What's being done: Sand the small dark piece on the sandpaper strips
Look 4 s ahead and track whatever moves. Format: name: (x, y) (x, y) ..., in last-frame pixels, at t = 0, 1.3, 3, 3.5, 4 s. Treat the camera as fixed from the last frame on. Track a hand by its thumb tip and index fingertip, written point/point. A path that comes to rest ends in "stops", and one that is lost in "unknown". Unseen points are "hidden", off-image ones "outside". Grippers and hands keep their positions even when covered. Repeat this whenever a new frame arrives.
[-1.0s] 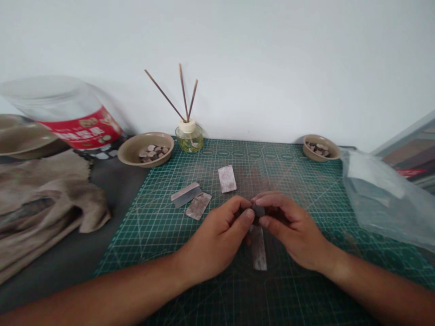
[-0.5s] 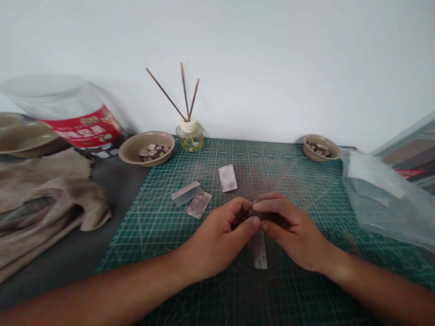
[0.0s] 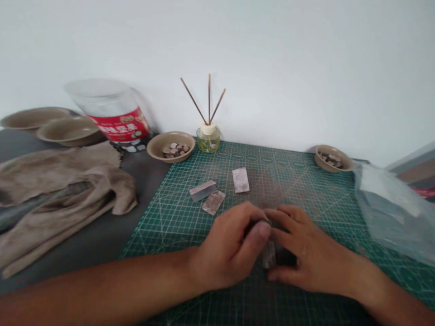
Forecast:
small dark piece: (264, 223) (279, 235) (267, 223) (268, 218) (265, 225)
pale wide sandpaper piece: (241, 180) (254, 207) (264, 211) stops
narrow gray-brown sandpaper strip: (269, 250) (222, 178) stops
left hand: (265, 227)/(266, 232) (280, 245)/(283, 234) (267, 218)/(267, 209) (267, 215)/(269, 207) (260, 234)/(271, 214)
right hand: (272, 274)/(257, 234) (266, 227)/(251, 206) outside unknown

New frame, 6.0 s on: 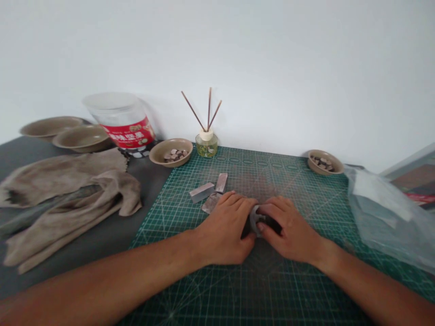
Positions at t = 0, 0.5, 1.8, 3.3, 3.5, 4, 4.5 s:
left hand: (253, 236)/(260, 211) (253, 236)/(256, 213) (251, 234)/(252, 214) stops
right hand: (263, 224)/(257, 218) (267, 231)/(261, 230) (261, 222)/(258, 224) (263, 218)/(261, 220) (262, 226)/(260, 231) (260, 219)/(258, 221) (261, 219)/(259, 221)

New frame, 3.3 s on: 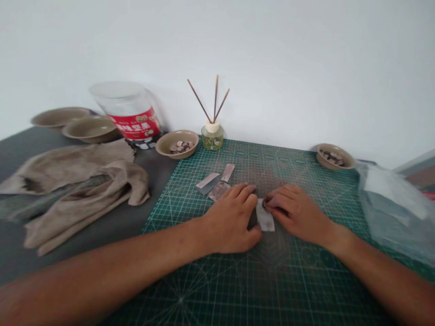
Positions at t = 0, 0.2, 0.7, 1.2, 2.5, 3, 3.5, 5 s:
small dark piece: (265, 204) (263, 217) (261, 206) (266, 205) (261, 216) (265, 203) (263, 222) (265, 218)
right hand: (269, 212)/(267, 213) (269, 219)/(266, 224) (267, 213)/(265, 215) (268, 212)/(265, 215) (268, 216)/(266, 219) (270, 215)/(269, 218) (268, 218)/(267, 222) (269, 220)/(267, 225)

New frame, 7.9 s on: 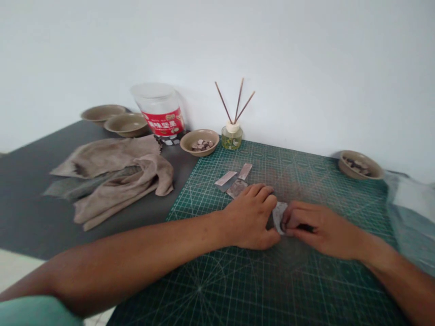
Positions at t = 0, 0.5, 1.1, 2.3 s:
small dark piece: (284, 225) (280, 223) (276, 213) hidden
left hand: (278, 232)/(273, 210) (278, 232)/(273, 210) (274, 227)/(274, 210) (291, 176)/(333, 189)
right hand: (287, 227)/(288, 232) (286, 227)/(285, 231) (280, 220)/(279, 223) (319, 236)/(317, 183)

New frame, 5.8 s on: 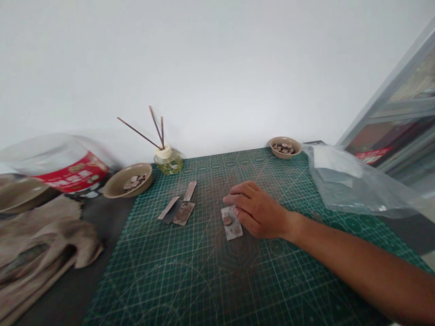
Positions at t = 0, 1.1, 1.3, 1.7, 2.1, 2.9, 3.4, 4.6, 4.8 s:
right hand: (236, 212)/(223, 205) (232, 221)/(223, 212) (230, 227)/(225, 217) (230, 227)/(226, 224) (232, 228)/(227, 229) (235, 221)/(232, 223) (235, 225)/(233, 229) (235, 225)/(233, 230) (238, 222)/(237, 226)

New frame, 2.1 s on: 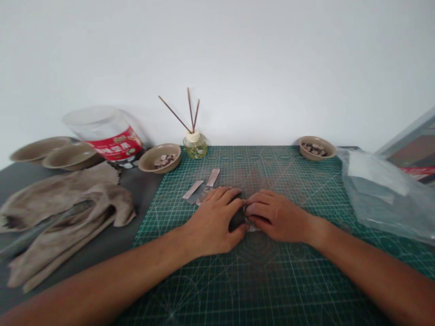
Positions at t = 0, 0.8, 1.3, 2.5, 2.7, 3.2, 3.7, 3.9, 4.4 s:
small dark piece: (247, 215) (250, 207) (254, 214) (249, 219) (255, 208) (254, 224) (247, 209) (257, 213) (250, 222)
right hand: (252, 220)/(247, 220) (255, 214)/(251, 214) (255, 218)/(253, 221) (256, 217)/(253, 222) (259, 216)/(257, 219) (258, 223)/(257, 227) (255, 213)/(253, 216) (259, 217)/(258, 220) (256, 219)/(255, 223)

